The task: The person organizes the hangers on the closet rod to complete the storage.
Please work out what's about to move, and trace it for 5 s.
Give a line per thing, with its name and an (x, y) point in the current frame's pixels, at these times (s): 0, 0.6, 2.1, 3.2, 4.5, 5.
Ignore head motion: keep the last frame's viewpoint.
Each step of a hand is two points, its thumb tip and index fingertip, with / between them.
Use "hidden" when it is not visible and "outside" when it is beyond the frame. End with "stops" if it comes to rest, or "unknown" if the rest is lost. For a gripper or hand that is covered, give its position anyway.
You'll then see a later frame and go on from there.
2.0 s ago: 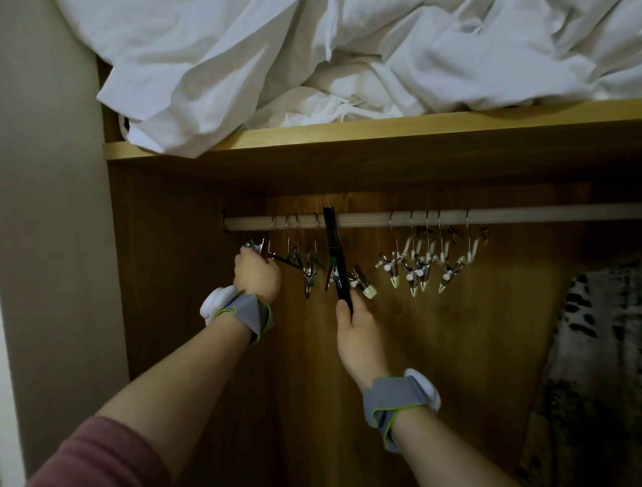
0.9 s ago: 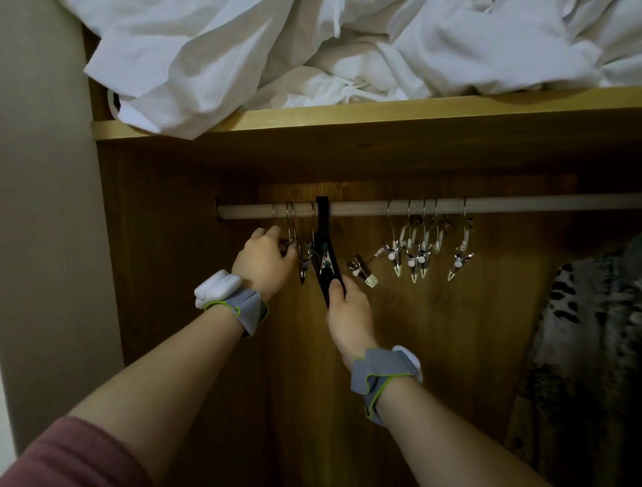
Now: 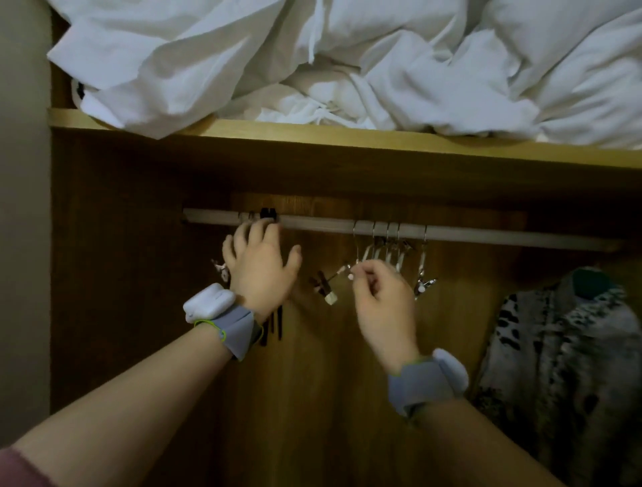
bunch of black plastic hangers: (269, 271) (262, 260) stops
bunch of white metal clip hangers: (381, 266) (381, 272) (397, 277) (294, 262) (295, 260) (300, 251)
left hand: (296, 244)/(282, 225) (366, 235)/(365, 243) (371, 261)/(378, 259) (275, 241)/(283, 242) (264, 238)/(263, 222) (266, 236)/(278, 211)
right hand: (356, 267)/(347, 269) (400, 244)/(411, 249) (402, 284)/(410, 271) (293, 257)/(284, 261) (296, 251)/(298, 254) (296, 252)/(301, 250)

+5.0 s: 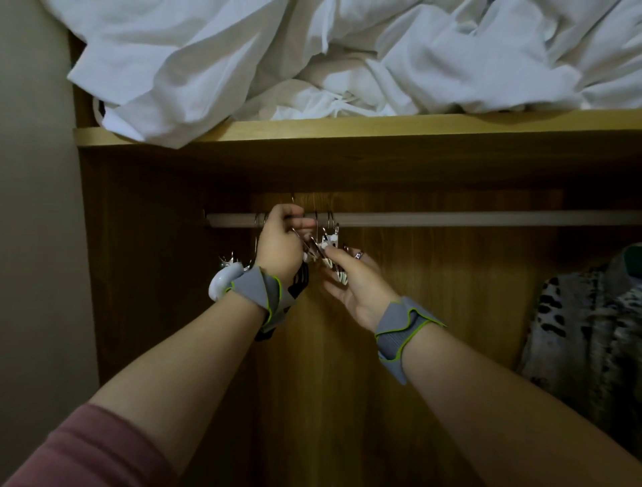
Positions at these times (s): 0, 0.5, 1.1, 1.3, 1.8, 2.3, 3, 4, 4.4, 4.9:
bunch of white metal clip hangers: (325, 249) (331, 254) (333, 258) (318, 267) stops
white slatted sliding closet door: hidden hidden hidden hidden outside outside outside (299, 375) (288, 366) (318, 353)
left hand: (290, 236)/(300, 210) (272, 247)/(286, 234) (339, 274)/(336, 238) (427, 315)/(428, 268) outside outside outside/(614, 362) (50, 427)/(89, 361) (31, 422)/(73, 355) (57, 435)/(100, 371)
right hand: (322, 250)/(326, 247) (335, 253)/(340, 250) (347, 272)/(372, 256) (416, 312)/(423, 289) outside outside outside (128, 444)/(122, 374) (120, 450)/(94, 421) (178, 460)/(188, 446)

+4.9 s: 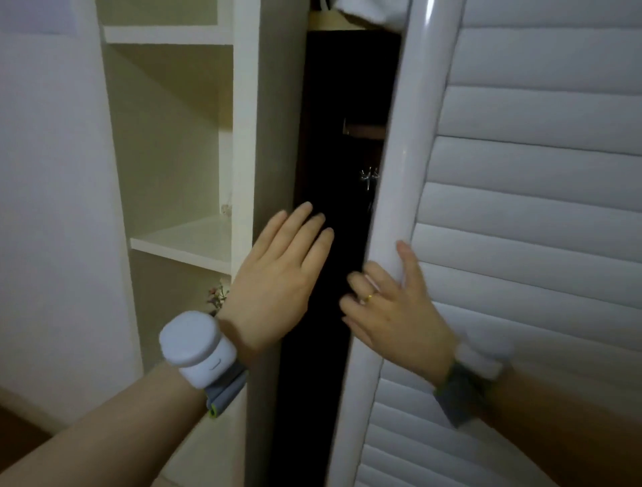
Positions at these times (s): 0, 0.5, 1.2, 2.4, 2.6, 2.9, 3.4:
bunch of black metal clip hangers: (369, 177) (369, 177) (387, 167) (355, 167) (349, 167) stops
bunch of black plastic hangers: (403, 197) (403, 197) (402, 186) (375, 146) (362, 184) stops
bunch of white metal clip hangers: (462, 184) (462, 184) (448, 181) (404, 163) (396, 169) stops
white slatted sliding closet door: (507, 241) outside outside outside outside outside outside
left hand: (300, 259)/(315, 226) (387, 269)/(402, 234) (399, 171)/(368, 145) (396, 174)/(385, 136) (462, 177)/(465, 127) (572, 253)/(601, 209) (473, 225)/(505, 191)
right hand: (354, 304)/(360, 297) (478, 351)/(474, 316) (463, 174)/(457, 176) (412, 172)/(428, 180) (484, 173)/(472, 135) (618, 309)/(634, 216) (467, 304)/(500, 221)

